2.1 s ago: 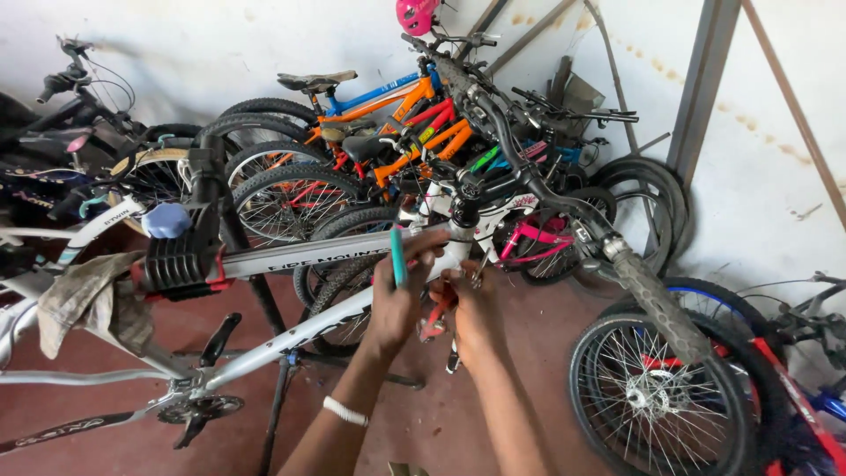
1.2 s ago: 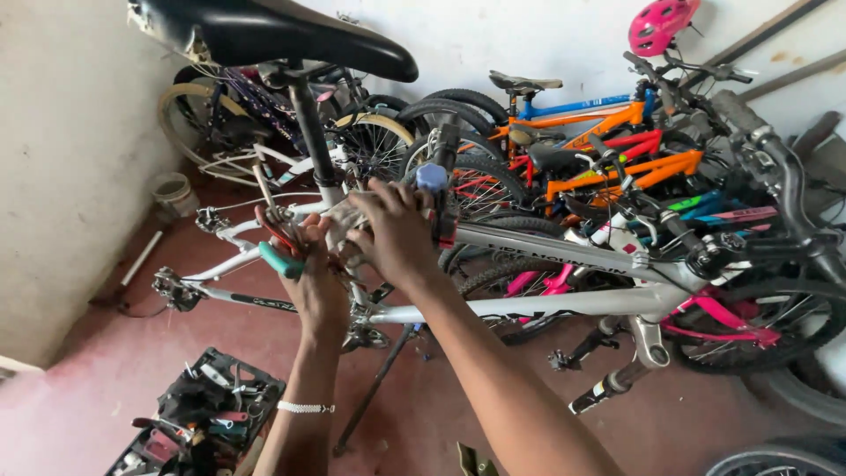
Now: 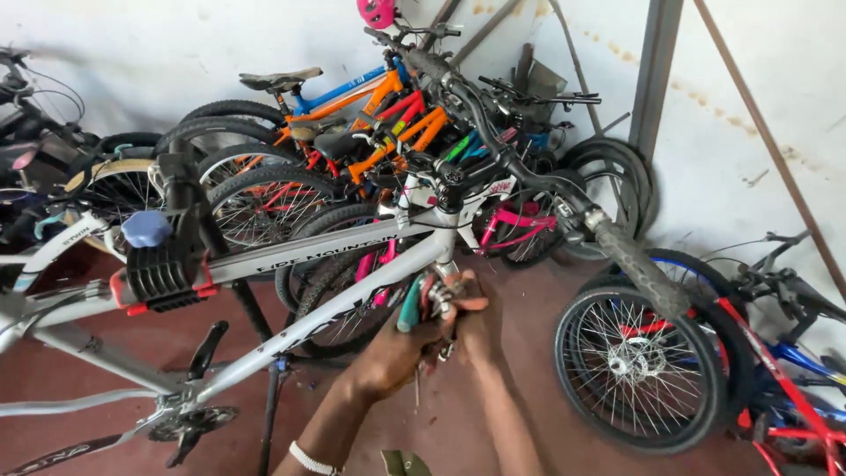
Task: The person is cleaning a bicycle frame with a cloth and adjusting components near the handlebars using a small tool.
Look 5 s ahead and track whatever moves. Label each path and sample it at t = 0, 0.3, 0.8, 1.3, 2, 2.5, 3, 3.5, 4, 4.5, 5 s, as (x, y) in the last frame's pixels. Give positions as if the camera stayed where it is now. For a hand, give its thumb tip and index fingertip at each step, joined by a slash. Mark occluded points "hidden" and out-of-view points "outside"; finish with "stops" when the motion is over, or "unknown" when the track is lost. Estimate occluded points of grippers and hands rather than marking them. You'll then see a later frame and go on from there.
dirty grey cloth rag: (442, 299) (505, 223) (411, 230) (415, 238) (421, 248) (436, 256) (445, 227) (439, 237) (518, 234) (535, 221) (431, 289)
bunch of hand tools with teal and red handles: (415, 304) (355, 211) (312, 174) (335, 177) (342, 172) (344, 173) (344, 173) (349, 176) (348, 180) (344, 179) (352, 189)
black bicycle handlebar with grey grips and front fork: (513, 165) (513, 165) (513, 165) (513, 165) (495, 147) (486, 141) (488, 141) (496, 142) (486, 150) (509, 152) (512, 149)
left hand: (457, 309)/(467, 280) (403, 193)/(430, 216) (336, 163)/(353, 201) (361, 191)/(359, 212) (369, 178)/(369, 211) (372, 176)/(372, 210) (370, 178)/(371, 214) (377, 184)/(374, 218) (372, 185)/(372, 215) (365, 183)/(363, 209) (382, 188)/(385, 223)
right hand: (466, 276)/(448, 287) (531, 210)/(543, 218) (429, 209)/(444, 182) (438, 202)/(464, 186) (431, 207)/(456, 180) (429, 211)/(431, 180) (478, 186)/(492, 190) (458, 215)/(469, 186) (517, 176)/(512, 152) (608, 205)/(596, 182) (450, 274)/(458, 246)

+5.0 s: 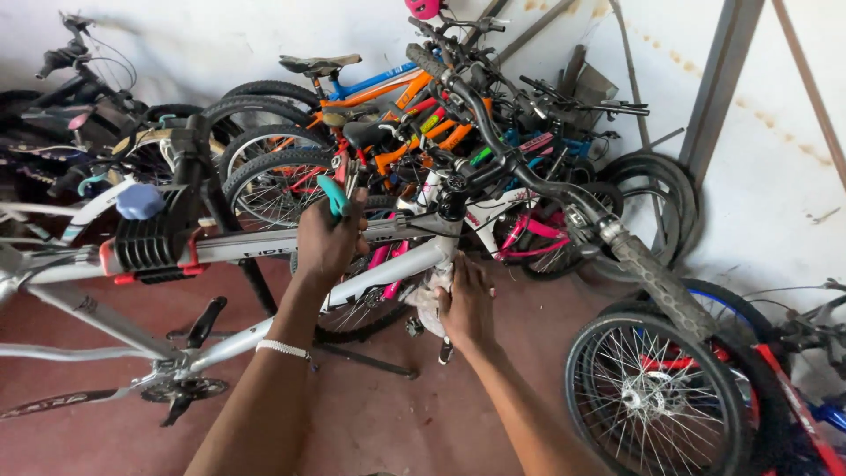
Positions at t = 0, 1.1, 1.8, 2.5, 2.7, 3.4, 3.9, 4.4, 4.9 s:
dirty grey cloth rag: (426, 299) (419, 292) (483, 287) (446, 271) (448, 288) hidden hidden hidden hidden
black bicycle handlebar with grey grips and front fork: (517, 165) (517, 165) (517, 165) (523, 177) (527, 190) stops
right hand: (445, 287)/(458, 258) (429, 268)/(449, 285) (511, 279)/(524, 282) (432, 280)/(460, 273) (442, 302)/(458, 280) (449, 261)/(450, 262) (446, 262)/(451, 242) (444, 264)/(455, 260) (449, 261)/(451, 229)

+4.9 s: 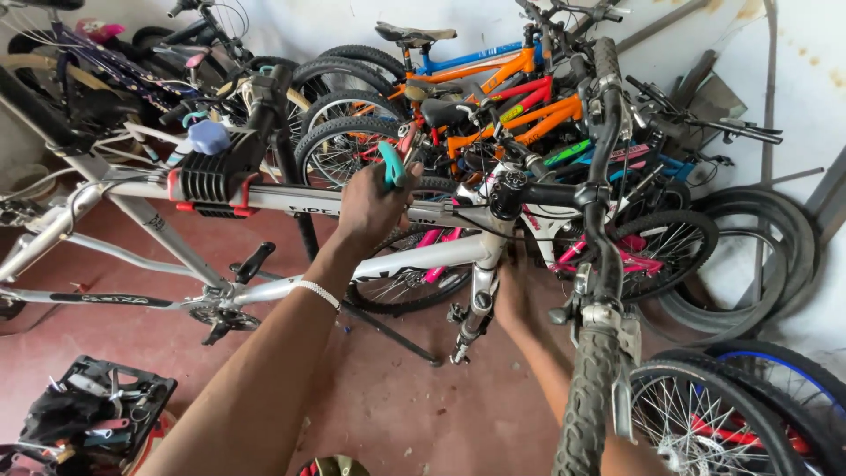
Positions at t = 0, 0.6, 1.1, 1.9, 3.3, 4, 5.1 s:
dirty grey cloth rag: hidden (445, 361) (267, 280) (112, 331) (9, 428) outside outside
bunch of hand tools with teal and red handles: (395, 159) (320, 278) (210, 264) outside outside outside outside
left hand: (429, 169)/(416, 205) (320, 259)/(370, 256) (230, 257)/(270, 254) (7, 271)/(33, 296) outside/(7, 395) outside outside
right hand: (493, 262)/(504, 229) (491, 345)/(490, 342) (216, 364)/(249, 310) (155, 310)/(171, 309) outside outside outside

